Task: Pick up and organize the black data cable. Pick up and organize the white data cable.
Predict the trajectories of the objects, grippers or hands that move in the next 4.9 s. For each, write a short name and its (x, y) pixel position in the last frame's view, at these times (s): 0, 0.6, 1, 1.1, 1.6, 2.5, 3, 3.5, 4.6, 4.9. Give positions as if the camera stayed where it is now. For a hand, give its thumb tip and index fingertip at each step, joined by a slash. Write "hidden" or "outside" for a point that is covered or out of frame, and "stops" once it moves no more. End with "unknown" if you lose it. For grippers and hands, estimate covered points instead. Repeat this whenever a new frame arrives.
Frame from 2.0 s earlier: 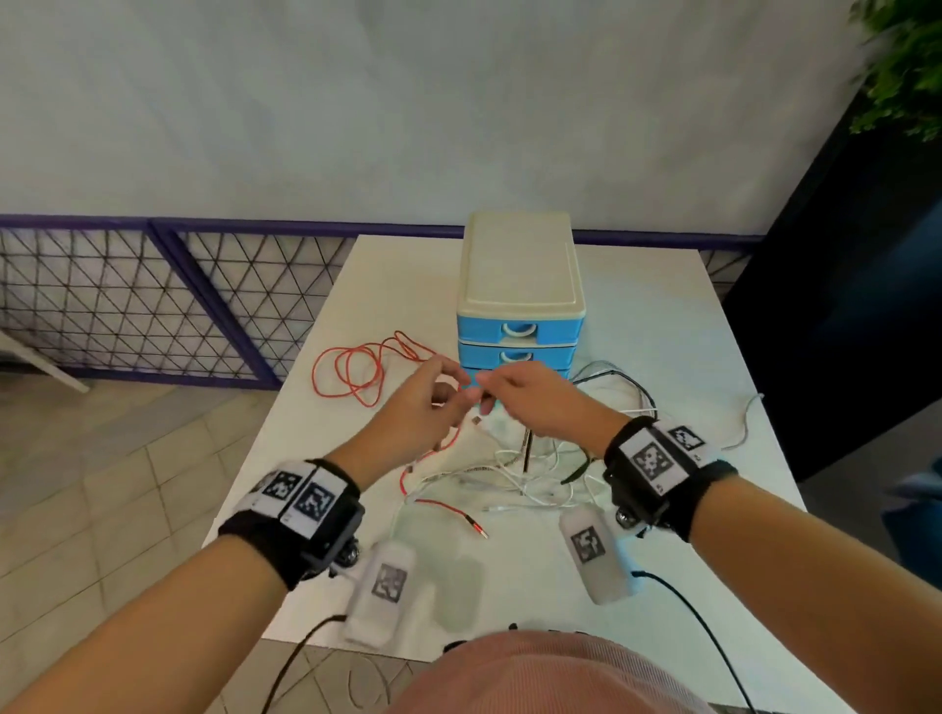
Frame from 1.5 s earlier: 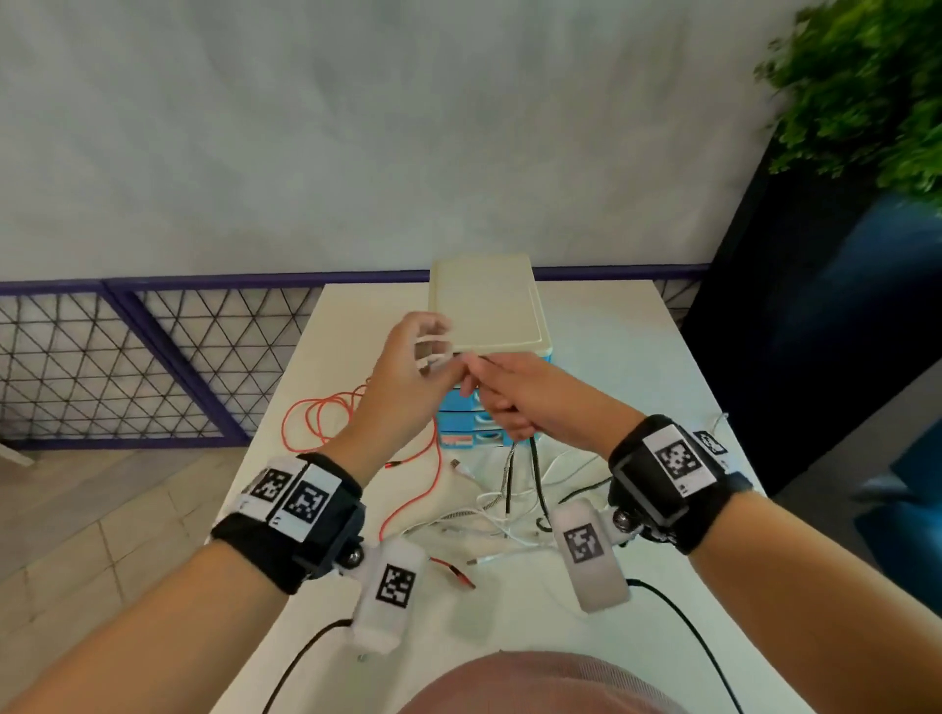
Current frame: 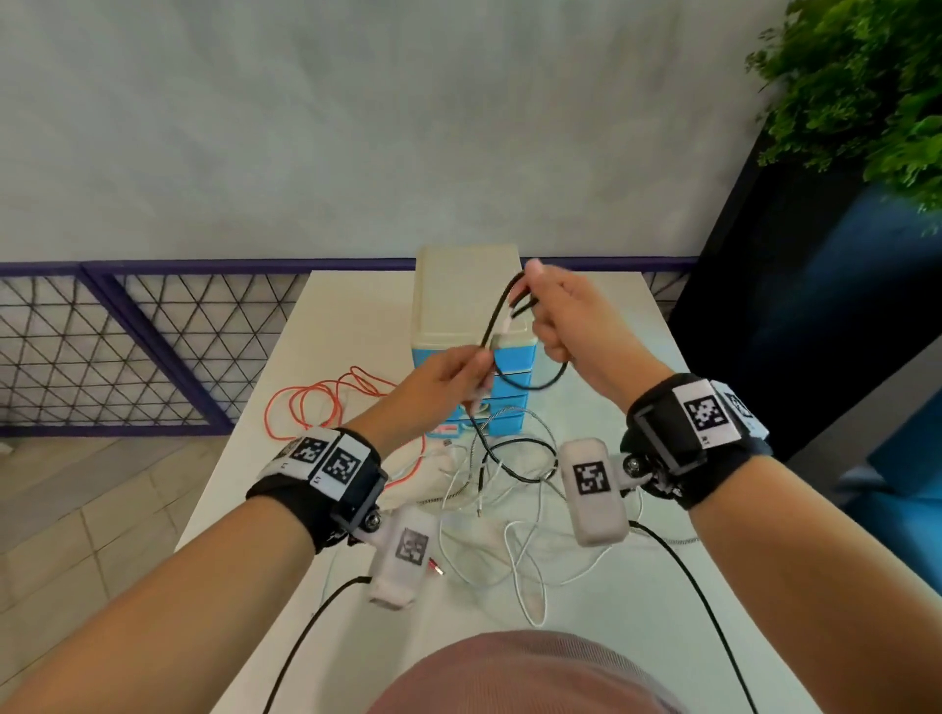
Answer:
black data cable: (508, 383) (483, 398) (506, 332) (510, 332) (373, 269) (456, 463) (478, 447) (543, 473) (483, 464) (479, 473)
grey braided data cable: (503, 505) (503, 505) (503, 505) (503, 505) (503, 505) (503, 505) (503, 505) (514, 491) (447, 528) (436, 535)
left hand: (491, 354)/(488, 385) (491, 317)/(506, 345) (492, 434)/(484, 455) (476, 459)/(478, 481) (421, 384)/(428, 389) (428, 438)/(434, 441) (429, 430)/(430, 429) (490, 456)/(494, 458) (490, 403)/(501, 396) (425, 341)/(436, 366)
right hand: (529, 260)/(512, 298) (516, 317)/(501, 328) (555, 249)/(556, 283) (566, 232)/(567, 271) (510, 308)/(530, 344) (474, 404)/(482, 420) (499, 344)/(484, 365) (500, 379)/(504, 410) (491, 374)/(518, 374) (514, 359)/(543, 364)

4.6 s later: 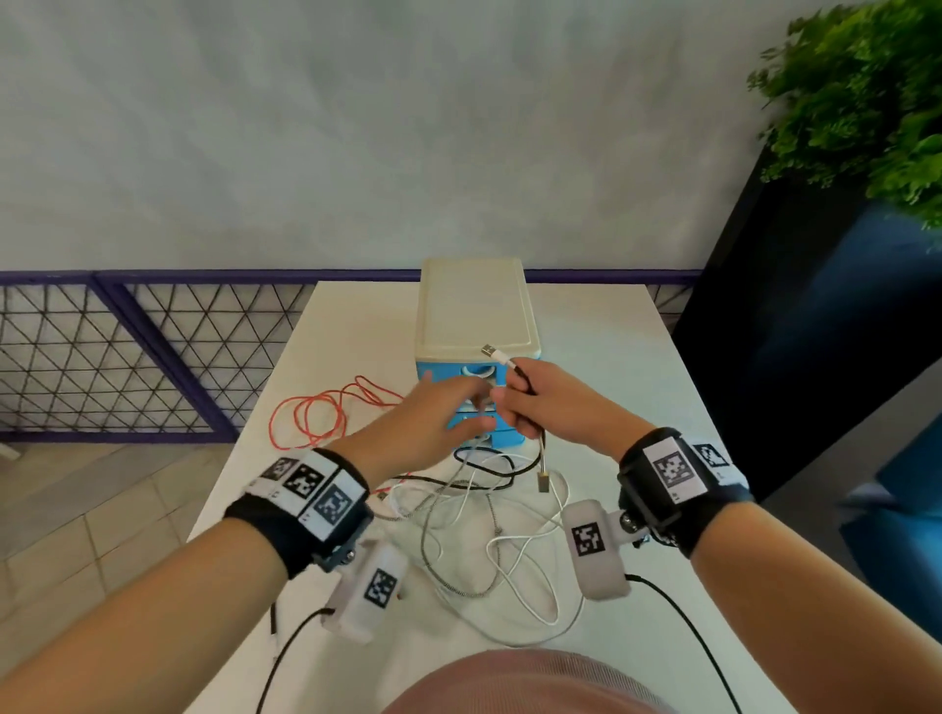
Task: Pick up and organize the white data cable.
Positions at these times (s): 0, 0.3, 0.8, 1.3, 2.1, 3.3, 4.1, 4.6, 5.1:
black data cable: (486, 478) (481, 487) (485, 485) (483, 492) (497, 491) (499, 470) (475, 478) (453, 399) (474, 369)
grey braided data cable: (449, 545) (438, 552) (438, 579) (438, 599) (434, 571) (473, 515) (448, 533) (463, 496) (470, 385)
white data cable: (523, 559) (523, 559) (523, 559) (523, 559) (518, 552) (486, 522) (519, 501) (485, 497) (468, 517)
left hand: (493, 417)/(504, 409) (429, 355)/(440, 379) (465, 361)/(476, 389) (458, 425)/(450, 453) (388, 499)/(392, 491) (528, 381)/(509, 350) (476, 396)/(481, 417) (473, 398)/(476, 412) (450, 441)/(456, 461)
right hand: (494, 388)/(521, 389) (518, 374)/(546, 379) (504, 339)/(486, 343) (522, 358)/(506, 363) (503, 393)/(505, 413) (489, 292)/(468, 302) (473, 335)/(491, 339) (513, 272)/(525, 307) (585, 211)/(576, 248)

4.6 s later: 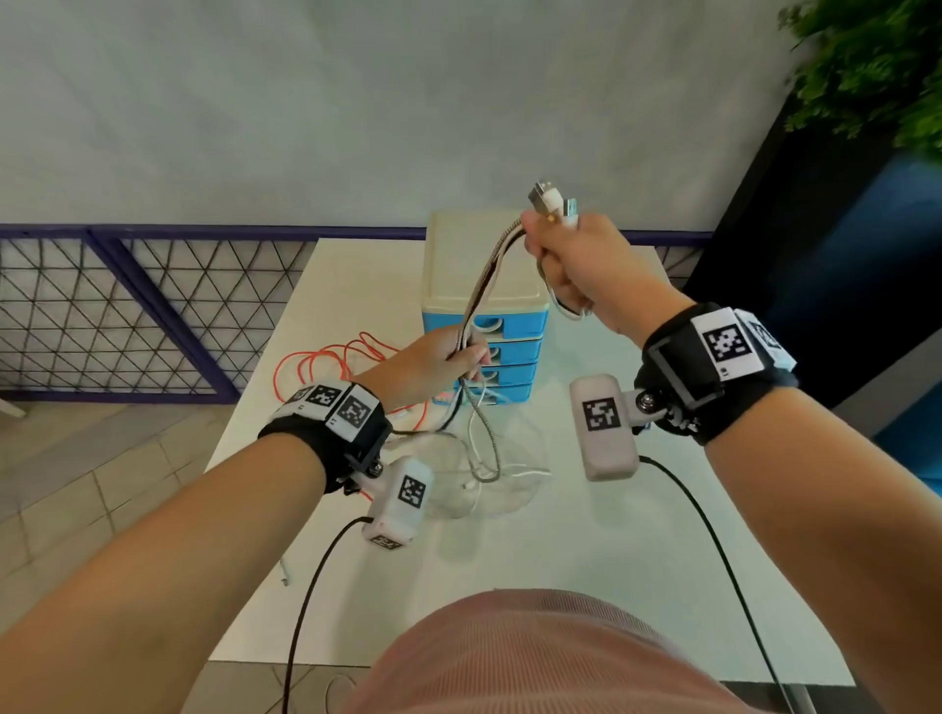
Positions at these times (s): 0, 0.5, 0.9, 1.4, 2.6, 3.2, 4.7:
black data cable: (462, 346) (484, 316) (476, 371) (457, 378) (526, 206) (454, 387) (427, 340)
grey braided data cable: (477, 427) (484, 320) (437, 452) (440, 446) (510, 242) (472, 350) (412, 325)
white data cable: (493, 442) (476, 460) (469, 451) (473, 446) (565, 176) (472, 349) (456, 353)
left hand: (480, 348)/(484, 363) (457, 392)/(463, 411) (472, 372)/(468, 396) (463, 389)/(458, 405) (425, 484)/(420, 430) (474, 254)/(500, 281) (309, 316)/(308, 307)
right hand: (527, 213)/(538, 249) (605, 146)/(594, 185) (467, 268)/(465, 292) (481, 391)/(482, 361) (620, 141)/(648, 138) (490, 291)/(506, 274) (468, 328)/(484, 328)

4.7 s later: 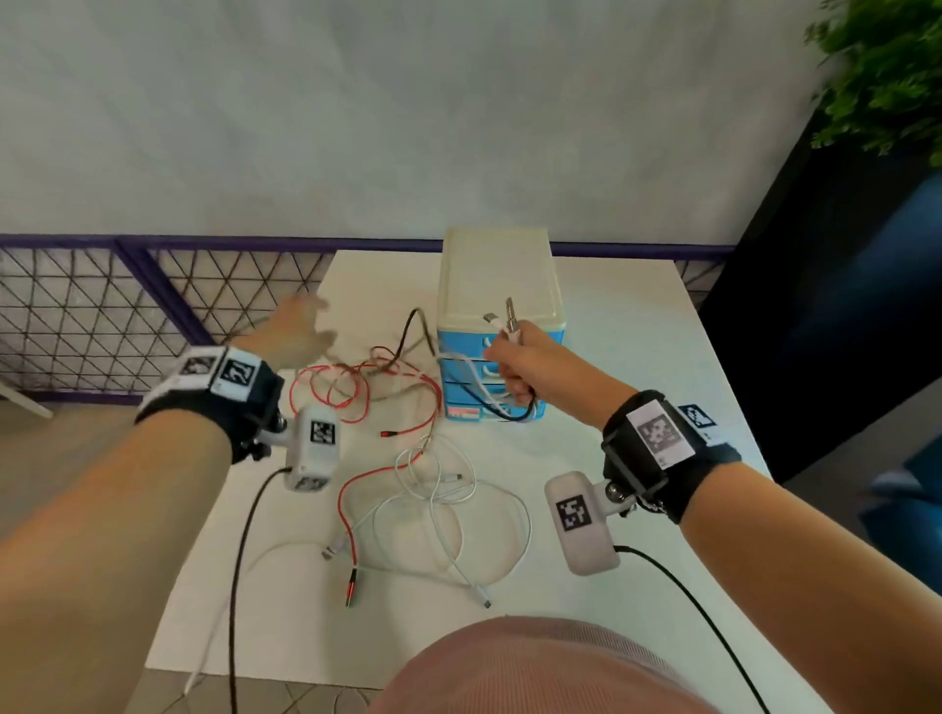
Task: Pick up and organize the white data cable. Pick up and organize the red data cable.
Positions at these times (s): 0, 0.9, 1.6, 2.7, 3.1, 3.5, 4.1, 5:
black data cable: (442, 361) (477, 417) (493, 360) (487, 377) (494, 405) (488, 399) (520, 357) (532, 431)
grey braided data cable: (427, 346) (462, 405) (507, 334) (495, 371) (517, 390) (514, 386) (525, 350) (494, 469)
white data cable: (471, 375) (462, 395) (493, 378) (495, 356) (486, 367) (503, 394) (520, 357) (525, 454)
white data cable: (442, 523) (465, 490) (494, 461) (475, 517) (474, 495) (494, 480) (482, 469) (519, 518)
left hand: (326, 332)/(325, 323) (441, 416)/(445, 420) (505, 302)/(485, 300) (443, 468)/(458, 452) (478, 277)/(489, 274) (510, 348)/(503, 340) (501, 382)/(510, 383) (454, 365)/(467, 369)
right hand: (483, 350)/(499, 350) (473, 322)/(467, 335) (507, 245)/(491, 265) (545, 249)/(534, 265) (540, 292)/(530, 299) (530, 287)/(514, 289) (555, 206)/(538, 218) (483, 386)/(497, 321)

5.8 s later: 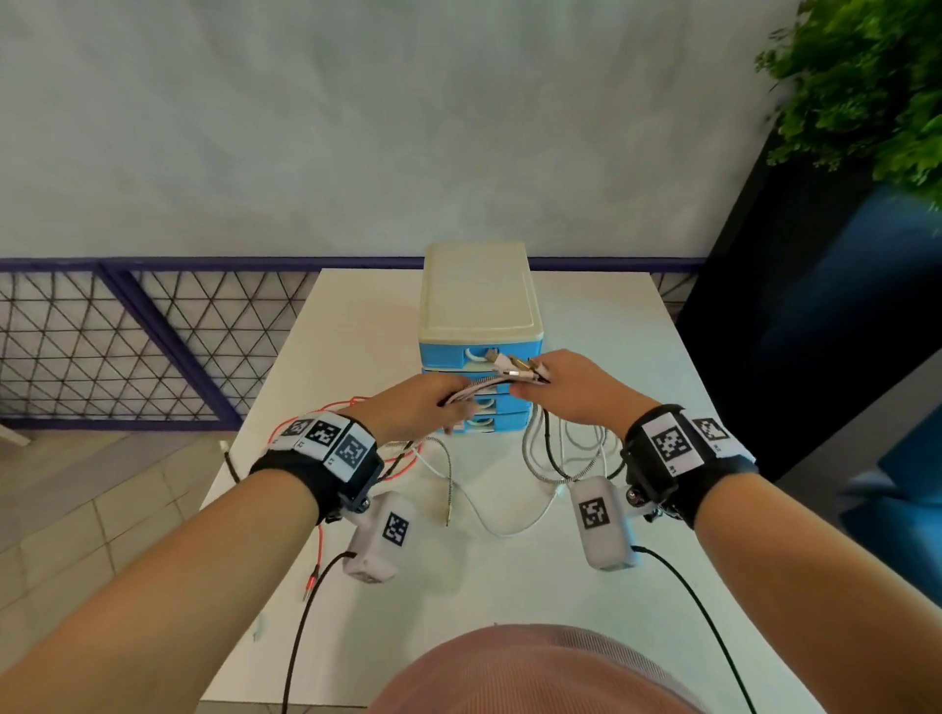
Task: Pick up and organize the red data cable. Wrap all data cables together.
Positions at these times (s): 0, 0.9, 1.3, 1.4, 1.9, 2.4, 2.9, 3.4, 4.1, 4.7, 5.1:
black data cable: (548, 434) (457, 311) (471, 390) (458, 401) (497, 418) (517, 448) (519, 453) (506, 432) (500, 424) (533, 386) (535, 417)
red data cable: (331, 412) (331, 412) (331, 412) (354, 417) (339, 399) (439, 436) (432, 426) (451, 429) (364, 397) (371, 410) (452, 449)
grey braided data cable: (533, 449) (444, 348) (509, 448) (510, 462) (497, 497) (490, 492) (486, 490) (482, 476) (471, 475) (533, 381) (516, 435)
white data cable: (567, 442) (467, 381) (479, 427) (481, 427) (520, 453) (500, 463) (500, 475) (495, 461) (500, 474) (526, 381) (520, 428)
white data cable: (493, 515) (474, 391) (458, 454) (452, 455) (532, 488) (505, 513) (508, 533) (510, 500) (518, 503) (496, 473) (523, 486)
left hand: (478, 405)/(462, 417) (358, 335)/(360, 336) (369, 496)/(380, 486) (363, 543)/(378, 539) (440, 448)/(434, 441) (497, 327)/(462, 293) (491, 325)/(515, 299) (517, 296)/(542, 308) (544, 357)/(535, 393) (513, 363)/(513, 426) (525, 326)/(572, 395)
right hand: (510, 388)/(537, 398) (544, 390)/(564, 392) (538, 380)/(558, 391) (538, 359)/(547, 375) (504, 350)/(499, 362) (493, 326)/(481, 343) (492, 319)/(481, 350) (501, 255)/(498, 298) (563, 243)/(549, 274) (639, 218)/(623, 242) (552, 235)/(546, 263)

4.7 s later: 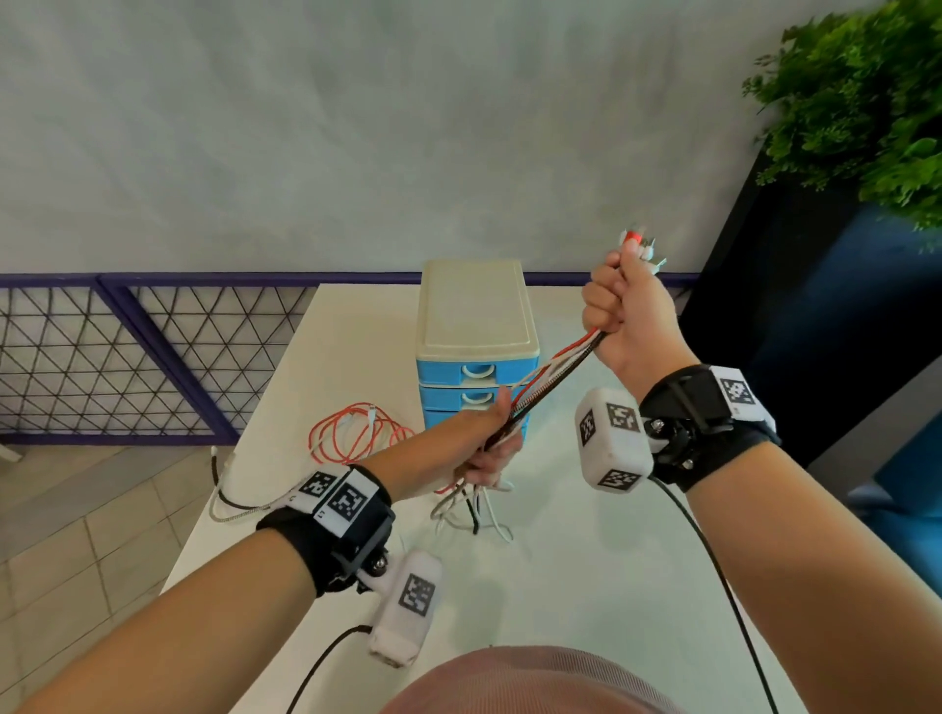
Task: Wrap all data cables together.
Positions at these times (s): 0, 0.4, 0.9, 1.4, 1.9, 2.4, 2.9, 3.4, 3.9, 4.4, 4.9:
black data cable: (530, 405) (532, 437) (511, 418) (552, 442) (552, 449) (554, 458) (574, 438) (559, 455) (572, 465) (562, 460) (568, 484)
red data cable: (368, 434) (447, 474) (503, 407) (545, 429) (544, 437) (543, 443) (546, 452) (528, 460) (541, 459) (538, 465) (564, 473)
grey braided data cable: (530, 400) (513, 454) (518, 409) (544, 436) (543, 443) (547, 453) (550, 459) (530, 467) (542, 471) (537, 474) (565, 484)
white data cable: (523, 400) (517, 447) (503, 414) (544, 436) (543, 443) (547, 453) (550, 467) (534, 480) (550, 482) (537, 485) (568, 493)
white data cable: (493, 493) (520, 506) (482, 488) (537, 436) (540, 443) (543, 453) (546, 467) (534, 480) (550, 482) (537, 485) (568, 493)
left hand: (509, 383)/(509, 446) (521, 346)/(568, 414) (500, 364)/(498, 446) (534, 389)/(521, 448) (524, 401)/(522, 446) (529, 446)/(487, 452) (514, 441)/(510, 439) (509, 445)/(504, 426) (525, 485)/(513, 450) (529, 434)/(499, 397) (525, 447)/(512, 366)
right hand: (632, 239)/(616, 263) (547, 256)/(541, 285) (587, 256)/(582, 281) (527, 337)/(539, 360) (526, 330)/(530, 354) (520, 354)/(526, 376) (506, 357)/(507, 384) (488, 375)/(476, 402) (493, 398)/(493, 422) (487, 394)/(469, 411) (481, 418)/(481, 437)

